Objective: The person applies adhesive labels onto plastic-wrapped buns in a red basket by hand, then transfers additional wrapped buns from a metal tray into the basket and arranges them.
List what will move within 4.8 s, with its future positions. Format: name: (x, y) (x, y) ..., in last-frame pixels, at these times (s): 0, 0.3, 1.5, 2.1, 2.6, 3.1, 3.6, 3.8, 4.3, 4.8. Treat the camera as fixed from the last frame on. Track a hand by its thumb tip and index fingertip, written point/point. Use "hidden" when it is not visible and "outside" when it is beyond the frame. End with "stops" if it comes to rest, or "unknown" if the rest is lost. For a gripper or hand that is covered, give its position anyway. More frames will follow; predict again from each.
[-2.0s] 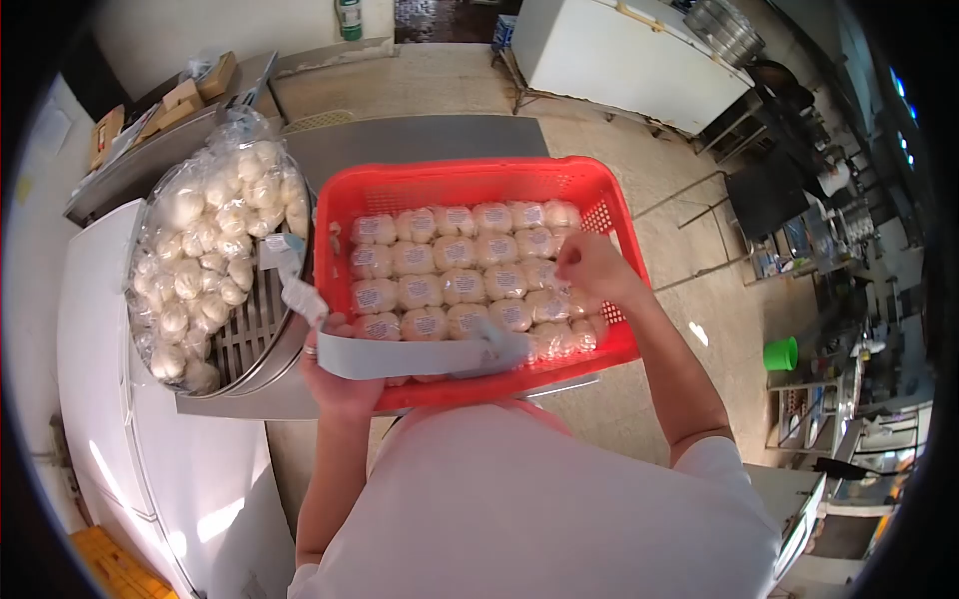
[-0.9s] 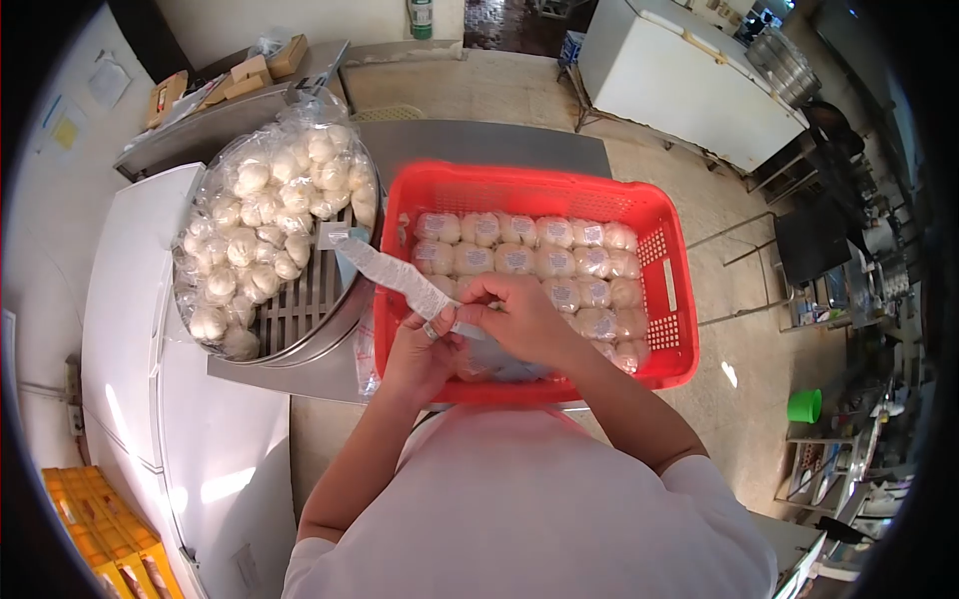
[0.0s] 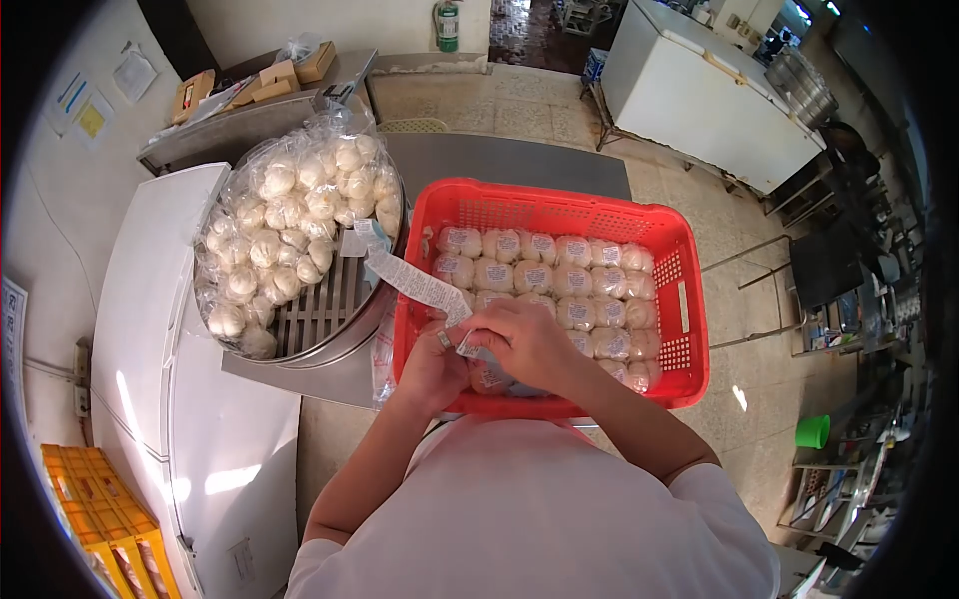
small white adhesive label: hidden hidden hidden hidden hidden (471, 345) (632, 266) hidden hidden hidden
left hand: (455, 324)/(476, 321) (465, 325)/(480, 320) (453, 311)/(468, 306) (467, 315)/(475, 316) (453, 311)/(472, 307) (463, 321)/(482, 317) (452, 309)/(463, 303) (455, 309)/(468, 303) (456, 310)/(468, 304) (478, 321)/(484, 321)
right hand: (479, 339)/(469, 329) (485, 340)/(481, 341) (641, 263)/(642, 253) (569, 247)/(569, 226) (475, 322)/(467, 307) (486, 341)/(479, 334) (639, 258)/(643, 257) (644, 277)/(648, 275) (645, 277)/(647, 270) (480, 314)/(479, 303)

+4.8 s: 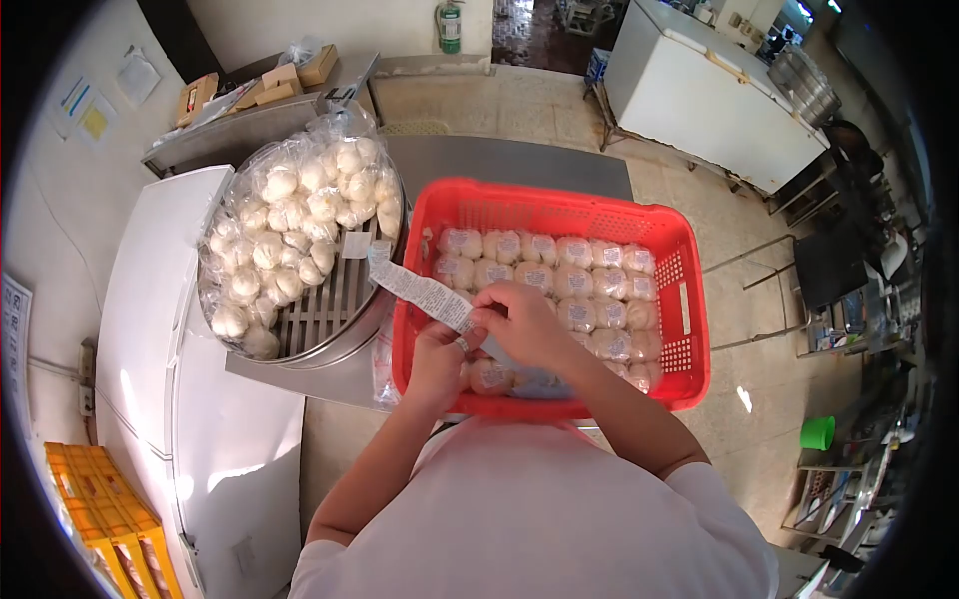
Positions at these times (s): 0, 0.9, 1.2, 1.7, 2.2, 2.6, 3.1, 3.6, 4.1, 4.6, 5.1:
small white adhesive label: hidden hidden hidden hidden hidden hidden hidden hidden hidden (466, 340) (502, 363)
left hand: (475, 322)/(482, 322) (455, 318)/(470, 318) (449, 316)/(461, 322) (453, 316)/(464, 323) (469, 322)/(477, 322) (450, 314)/(462, 314) (451, 312)/(468, 311) (453, 314)/(469, 314) (457, 315)/(473, 315) (457, 318)/(471, 313) (449, 311)/(463, 312)
right hand: (478, 315)/(477, 304) (484, 358)/(482, 357) (644, 274)/(647, 269) (645, 301)/(645, 296) (493, 322)/(490, 307) (473, 332)/(475, 319) (476, 331)/(474, 310) (477, 335)/(473, 311) (475, 335)/(471, 308) (474, 337)/(465, 317) (481, 354)/(481, 353)

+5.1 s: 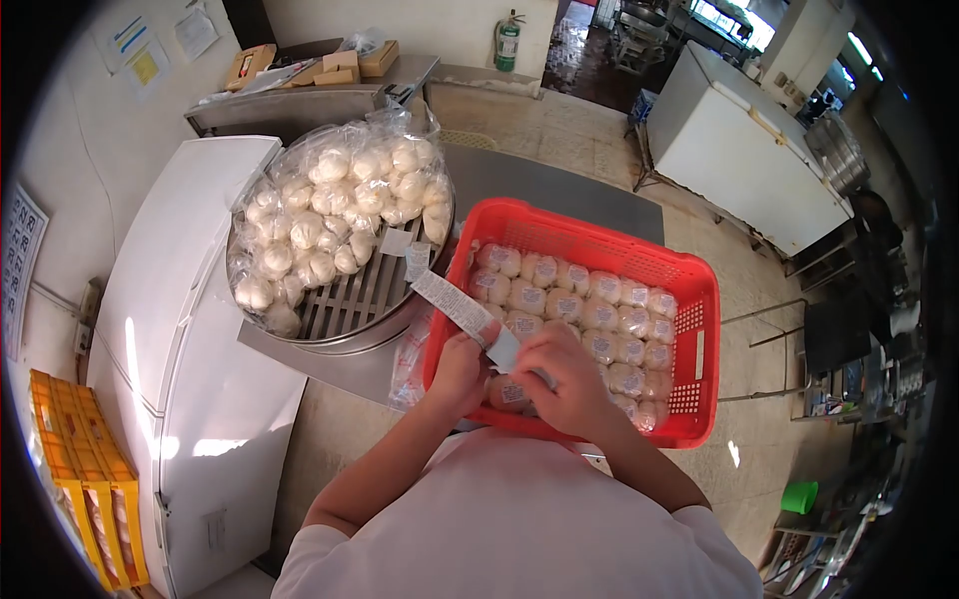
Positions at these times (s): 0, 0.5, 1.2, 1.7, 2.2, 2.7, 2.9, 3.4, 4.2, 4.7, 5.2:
long label strip with blue backing: (499, 343) (505, 344) (508, 343) (508, 345) (509, 339) (511, 341) (518, 345) (522, 348) (507, 341) (496, 313) (502, 315)
small white adhesive label: (544, 379) (724, 335) hidden hidden hidden hidden hidden hidden hidden hidden hidden
small white adhesive label: hidden hidden hidden hidden hidden hidden hidden hidden (514, 355) (625, 377) (695, 388)
left hand: (492, 323)/(504, 326) (487, 322)/(497, 320) (490, 321)/(501, 324) (492, 325)/(501, 324) (521, 335)/(527, 337) (516, 333)/(527, 329) (524, 336)/(531, 329) (518, 332)/(525, 338) (509, 342)/(517, 340) (471, 295)/(485, 300) (473, 298)/(481, 305)
right hand: (525, 368)/(527, 367) (732, 335)/(737, 333) (667, 377)/(668, 368) (662, 375)/(661, 370) (526, 352)/(532, 343) (539, 354)/(545, 344) (541, 358)/(543, 345) (538, 356)/(540, 336) (523, 359)/(519, 344) (589, 361)/(590, 357) (701, 383)/(706, 382)

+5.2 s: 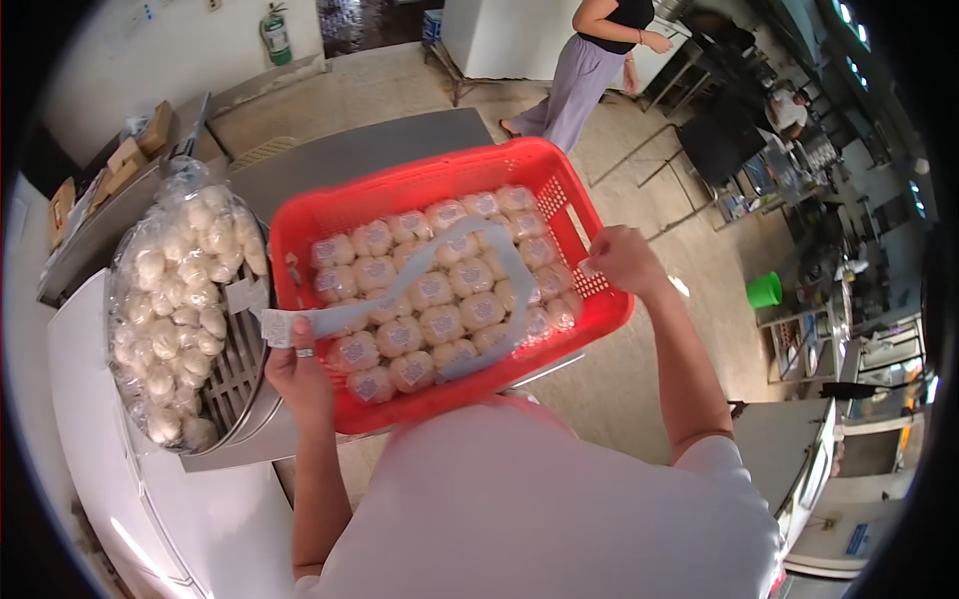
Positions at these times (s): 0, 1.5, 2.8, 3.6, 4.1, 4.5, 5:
long label strip with blue backing: (339, 317) (386, 357) (421, 343) (422, 357) (423, 355) (428, 358) (417, 360)
left hand: (299, 322)/(315, 319) (345, 321)/(352, 334) (353, 318)/(369, 328) (370, 332)/(378, 346) (370, 328)/(378, 347) (372, 330)/(375, 349) (361, 329)/(369, 355)
right hand: (593, 260)/(597, 256) (546, 320)/(550, 320) outside (388, 489)/(433, 456) (360, 459)/(387, 414) (355, 459)/(387, 418) unknown

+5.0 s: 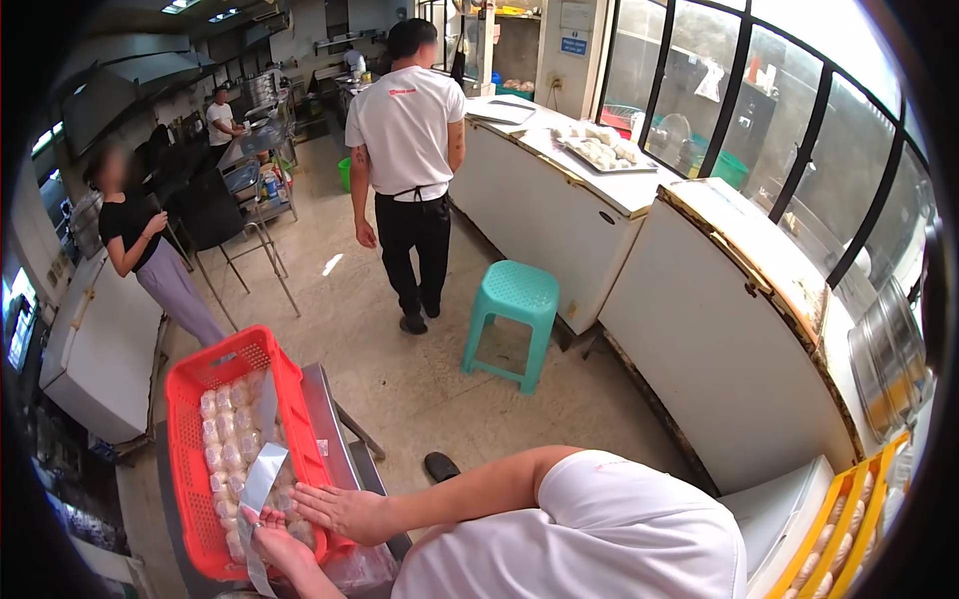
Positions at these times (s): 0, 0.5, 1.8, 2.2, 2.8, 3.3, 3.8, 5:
long label strip with blue backing: (262, 478) (262, 480) (260, 479) (262, 484) (261, 475) (259, 469) (246, 479) (256, 534)
left hand: (239, 509)/(262, 510) (238, 510)/(261, 509) (236, 511)/(255, 510) (238, 508)/(258, 509) (236, 513)/(253, 510) (236, 514)/(253, 513) (230, 521)/(247, 517) (236, 580)/(241, 569)

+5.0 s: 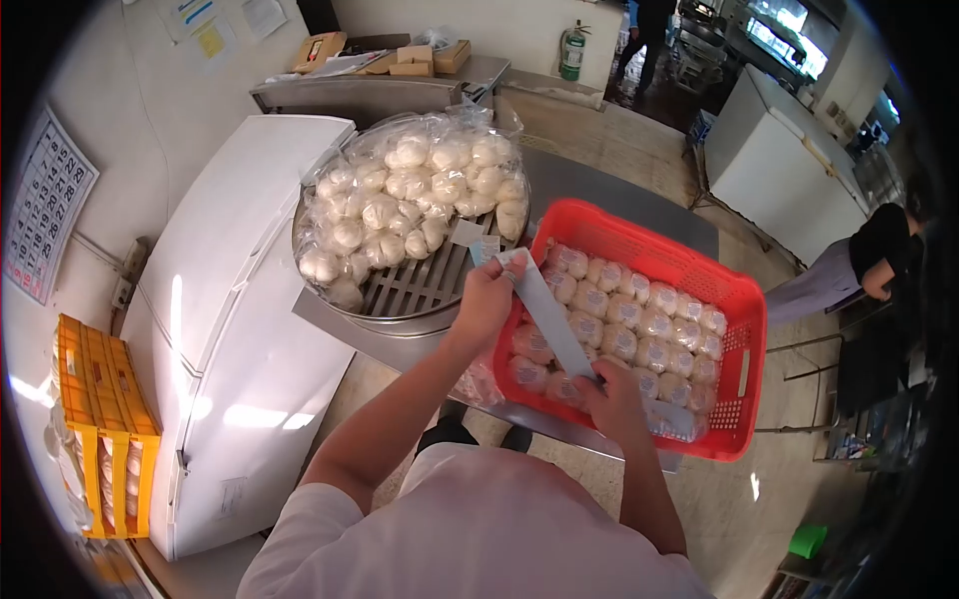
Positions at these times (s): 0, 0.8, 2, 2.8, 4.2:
long label strip with blue backing: (554, 323) (447, 240) (470, 181) (507, 214) (521, 231)
left hand: (519, 256)/(529, 272) (414, 252)/(412, 271) (406, 249)/(405, 266) (429, 290)/(419, 281) (425, 283)/(427, 268)
right hand: (579, 384)/(587, 375) (444, 229)/(438, 213) (541, 357)/(544, 340) (534, 359)/(533, 351) (585, 196)/(588, 184)

